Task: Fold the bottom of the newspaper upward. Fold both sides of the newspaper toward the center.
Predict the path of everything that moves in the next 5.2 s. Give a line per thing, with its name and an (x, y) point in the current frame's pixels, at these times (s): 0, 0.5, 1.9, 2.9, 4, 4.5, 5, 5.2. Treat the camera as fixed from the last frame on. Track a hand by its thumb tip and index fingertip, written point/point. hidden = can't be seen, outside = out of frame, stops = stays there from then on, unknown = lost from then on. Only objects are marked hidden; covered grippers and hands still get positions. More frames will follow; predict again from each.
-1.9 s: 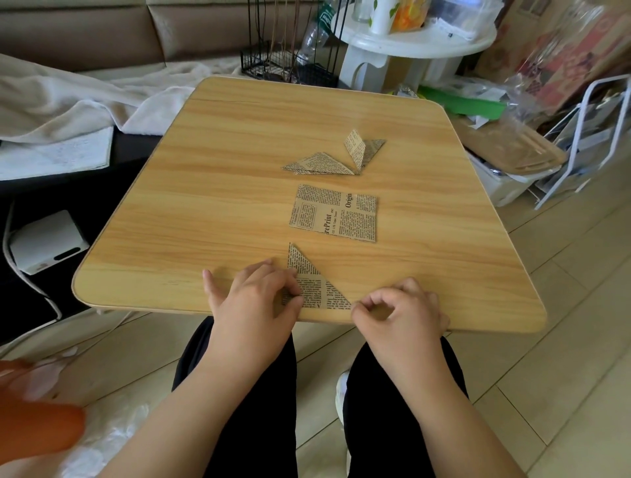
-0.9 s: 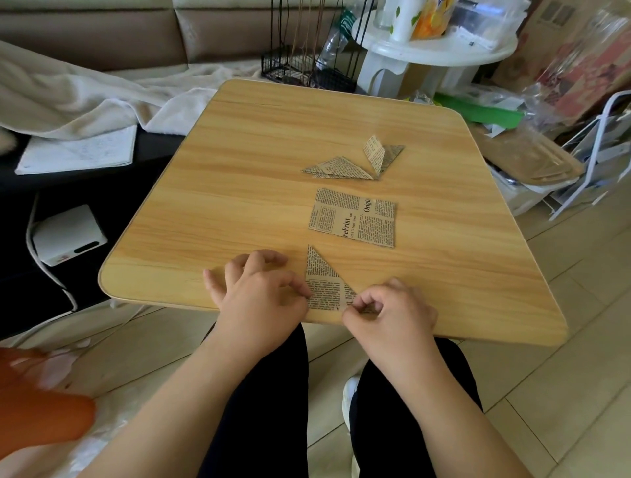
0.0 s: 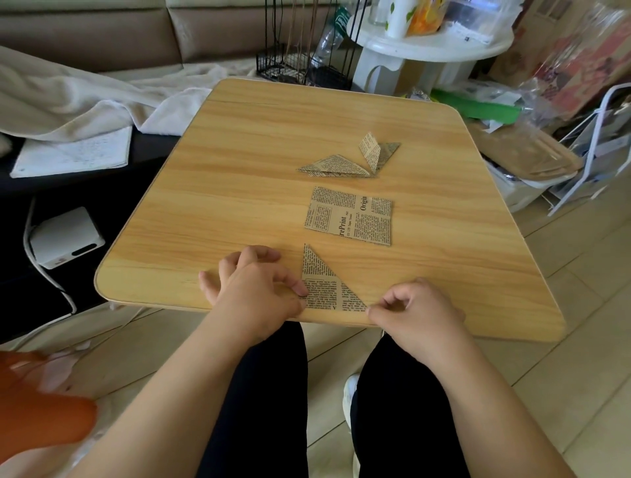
folded newspaper triangle: (324, 287) (324, 292) (330, 288) (332, 291) (339, 165) stops
newspaper sheet printed 'Original': (349, 215) (349, 215) (349, 215) (349, 215) (349, 215) (322, 224) (365, 270) (364, 290)
left hand: (305, 300)/(303, 292) (298, 290)/(302, 283) (313, 296)/(309, 298) (299, 302)/(281, 285) (313, 248)/(318, 231) (339, 276)/(361, 222) (354, 322)/(348, 279) (354, 339)/(349, 285)
right hand: (364, 304)/(374, 317) (348, 325)/(345, 305) (350, 297)/(366, 304) (343, 298)/(366, 292) (351, 241)/(356, 223) (361, 252)/(348, 247) (410, 320)/(415, 264) (415, 328)/(415, 297)

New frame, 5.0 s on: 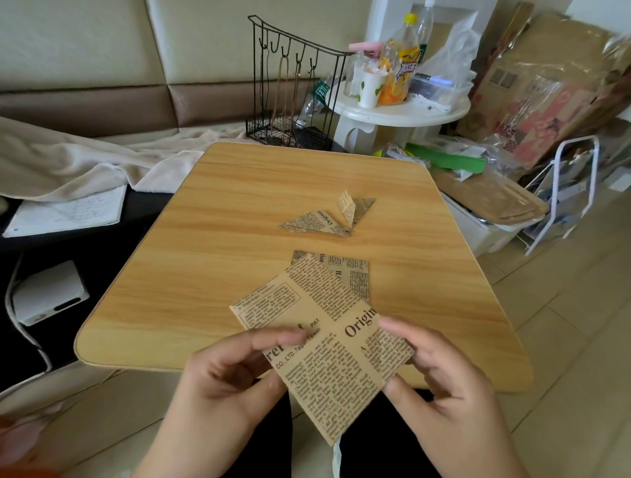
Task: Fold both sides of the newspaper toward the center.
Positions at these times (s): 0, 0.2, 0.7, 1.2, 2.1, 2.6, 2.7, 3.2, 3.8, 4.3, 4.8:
newspaper sheet printed 'Original': (323, 340) (320, 362) (310, 367) (307, 344) (306, 335) (313, 400) (315, 400) (320, 399) (319, 400) (320, 404) (322, 412)
left hand: (309, 394)/(310, 348) (306, 413)/(308, 356) (310, 421)/(315, 371) (321, 435)/(299, 396) (326, 346)/(289, 315) (333, 375)/(323, 321) (336, 370)/(330, 337) (331, 377)/(324, 345) (319, 378)/(317, 351) (316, 383)/(315, 345) (318, 388)/(319, 358)
right hand: (371, 383)/(369, 332) (376, 391)/(368, 364) (398, 419)/(376, 378) (398, 418)/(380, 384) (331, 345)/(379, 305) (341, 373)/(362, 289) (336, 369)/(363, 292) (377, 355)/(376, 298) (375, 338)/(368, 305) (380, 333)/(364, 328) (386, 318)/(374, 322)

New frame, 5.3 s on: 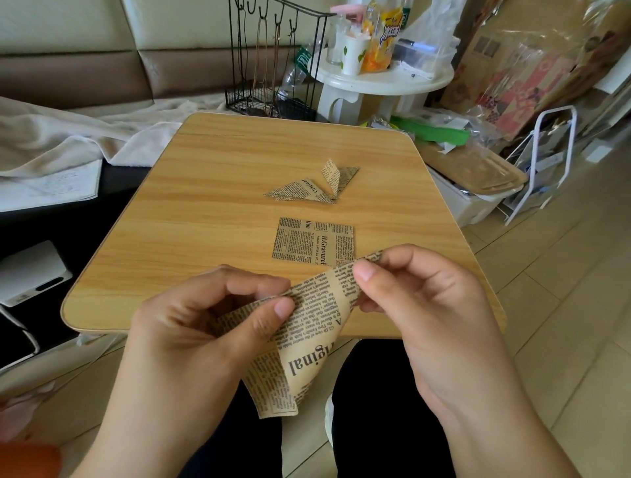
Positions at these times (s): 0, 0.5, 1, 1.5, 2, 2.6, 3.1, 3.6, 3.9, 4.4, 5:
newspaper sheet printed 'Original': (299, 331) (299, 328) (297, 329) (290, 334) (297, 339) (293, 339) (274, 334) (259, 307) (267, 295) (269, 291) (271, 289)
left hand: (300, 309)/(297, 283) (304, 319)/(300, 276) (303, 315)/(294, 274) (285, 312)/(292, 280) (296, 322)/(304, 283) (304, 326)/(294, 286) (286, 306)/(293, 286) (270, 286)/(277, 270) (267, 272)/(279, 253) (269, 263)/(282, 250) (273, 264)/(282, 243)
right hand: (357, 273)/(359, 286) (372, 268)/(356, 261) (371, 276)/(354, 267) (362, 274)/(352, 269) (315, 298)/(318, 284) (375, 280)/(365, 278) (336, 291)/(333, 286) (283, 284)/(289, 296) (285, 272)/(292, 284) (305, 293)/(287, 285) (301, 285)/(282, 277)

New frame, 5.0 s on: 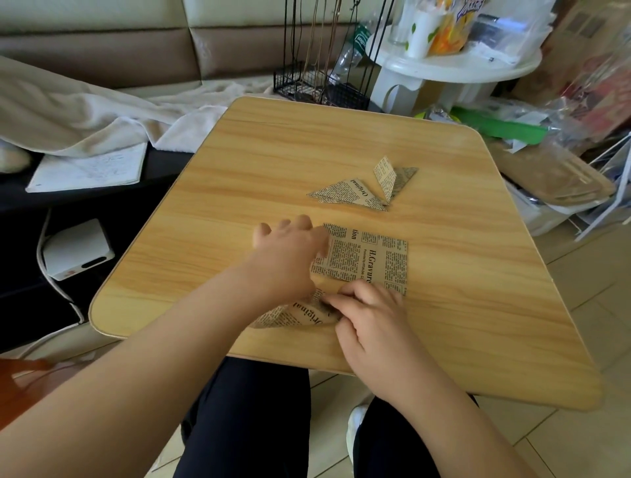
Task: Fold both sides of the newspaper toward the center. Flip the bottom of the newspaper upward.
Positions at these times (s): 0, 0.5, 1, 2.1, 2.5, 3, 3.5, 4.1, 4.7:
newspaper sheet printed 'Original': (308, 309) (315, 305) (316, 307) (315, 305) (304, 303) (293, 308) (291, 306) (295, 303) (300, 306)
left hand: (312, 280)/(325, 256) (310, 310)/(322, 308) (320, 319)/(314, 323) (323, 325)/(317, 313) (310, 328)/(306, 326) (268, 316)/(264, 323) (241, 307)/(238, 311) (273, 321)/(269, 318) (273, 324)/(267, 322)
right hand: (344, 312)/(321, 295) (344, 326)/(324, 311) (335, 322)/(331, 334) (338, 331)/(342, 330) (318, 329)/(326, 332) (317, 331)/(328, 333) (316, 327)/(328, 331) (323, 326)/(348, 333) (371, 333)/(377, 323)

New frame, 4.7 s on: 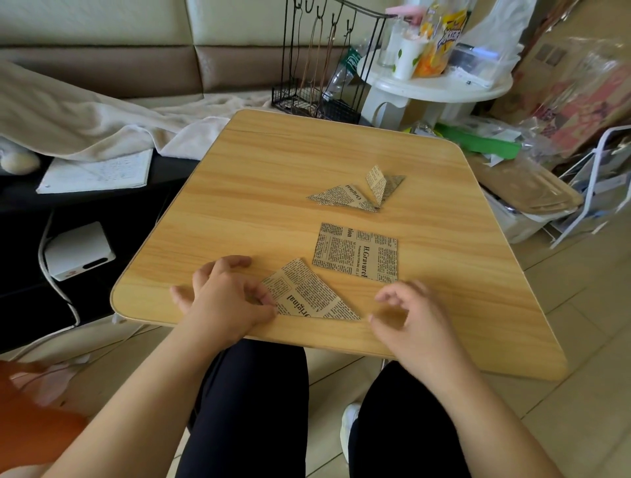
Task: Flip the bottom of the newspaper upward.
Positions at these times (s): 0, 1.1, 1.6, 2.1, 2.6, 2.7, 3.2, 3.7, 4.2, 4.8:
newspaper sheet printed 'Original': (303, 294) (308, 315) (325, 311) (348, 304) (338, 273) (337, 272) (331, 278) (323, 283) (315, 312) (312, 307)
left hand: (278, 311)/(273, 308) (245, 323)/(293, 304) (293, 320)/(320, 302) (330, 330)/(333, 300) (330, 311)/(306, 302) (322, 302)/(292, 291) (317, 301)/(303, 292) (307, 305)/(295, 298) (300, 317)/(305, 305) (306, 318)/(307, 308)
right hand: (366, 317)/(372, 307) (326, 342)/(322, 336) (357, 339)/(342, 319) (381, 342)/(379, 307) (379, 306)/(382, 305) (376, 303)/(385, 300) (368, 297)/(382, 289) (354, 298)/(362, 284) (323, 303)/(333, 317) (328, 333)/(328, 315)

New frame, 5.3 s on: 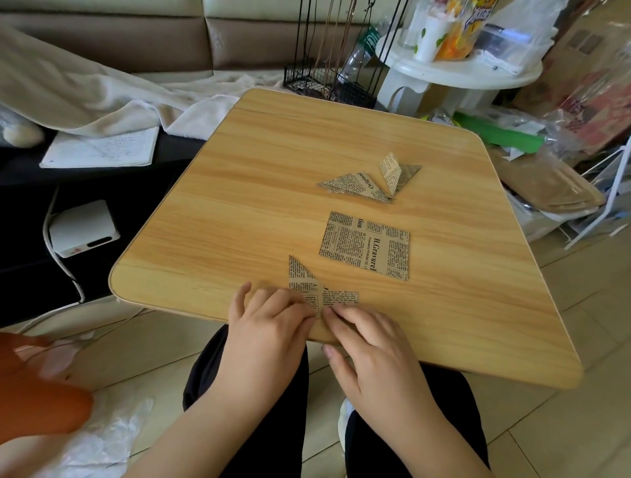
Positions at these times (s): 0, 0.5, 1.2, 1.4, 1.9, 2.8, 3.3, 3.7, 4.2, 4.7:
newspaper sheet printed 'Original': (314, 291) (315, 296) (315, 295) (316, 296) (309, 291) (316, 297) (320, 297) (325, 304) (337, 272) (357, 275)
left hand: (310, 316)/(310, 318) (313, 321)/(311, 326) (302, 306)/(299, 309) (295, 306)/(292, 306) (294, 307)/(292, 309) (295, 306)/(288, 307) (297, 305)/(286, 306) (291, 314)/(278, 275) (345, 352)/(362, 312) (370, 379)/(376, 330)
right hand: (328, 343)/(325, 310) (354, 327)/(345, 318) (345, 313)/(361, 321) (357, 315)/(370, 321) (308, 310)/(329, 314) (347, 311)/(368, 318) (326, 322)/(347, 303) (347, 339)/(353, 339) (382, 346)/(373, 332) (382, 367)/(383, 332)

